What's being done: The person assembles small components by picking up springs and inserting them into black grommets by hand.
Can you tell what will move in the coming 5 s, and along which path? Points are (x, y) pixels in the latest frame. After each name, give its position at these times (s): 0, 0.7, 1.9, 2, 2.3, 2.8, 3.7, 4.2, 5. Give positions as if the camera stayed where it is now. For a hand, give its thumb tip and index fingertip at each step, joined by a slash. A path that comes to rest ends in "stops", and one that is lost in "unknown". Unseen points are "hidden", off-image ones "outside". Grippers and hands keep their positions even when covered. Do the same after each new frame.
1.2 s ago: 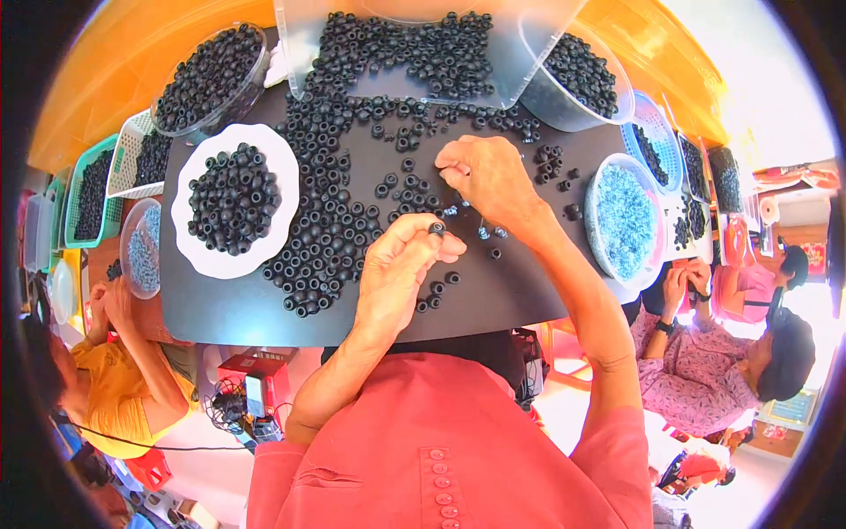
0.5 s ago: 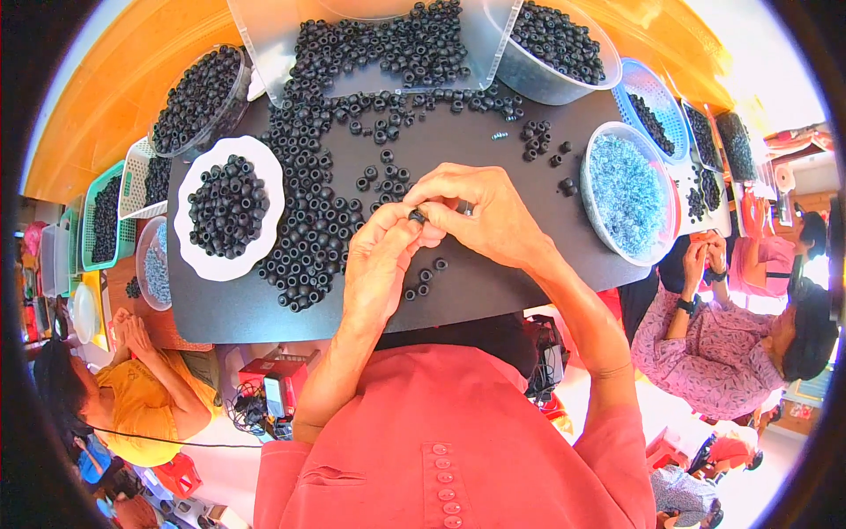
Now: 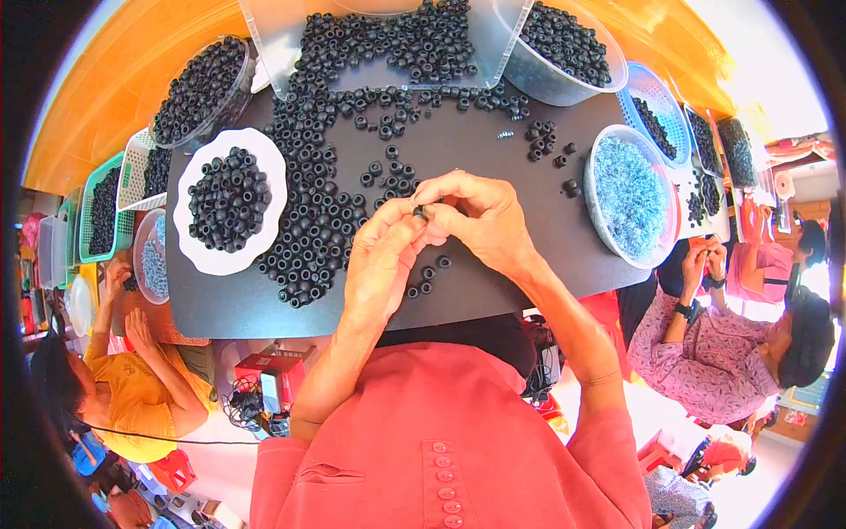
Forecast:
black grommet: (420, 213) (424, 215) (427, 220) (428, 220) (430, 223) (522, 98) hidden hidden hidden
black grommet: hidden hidden hidden hidden hidden hidden (421, 160) (424, 205) (422, 216)
right hand: (432, 209)/(422, 203) (440, 216)/(424, 203) (432, 232)/(428, 202) (431, 233)/(427, 203) (434, 229)/(428, 207) (522, 107)/(528, 87) (429, 169)/(421, 149) (430, 217)/(429, 200) (499, 138)/(497, 127)

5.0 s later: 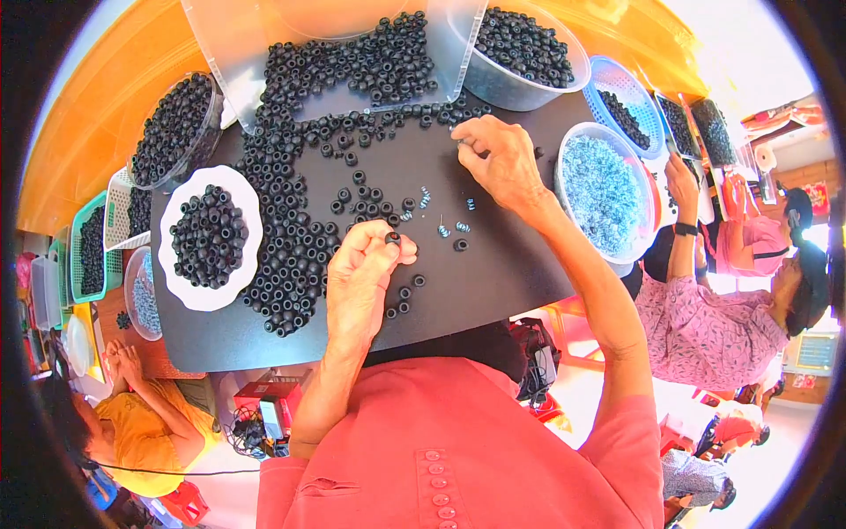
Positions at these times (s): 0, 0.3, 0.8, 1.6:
small blue metal spring: (460, 142) (432, 160) (396, 236) (399, 240)
right hand: (465, 151)/(461, 140) (443, 164)/(432, 157) (406, 229)/(401, 227) (403, 229)/(400, 232)

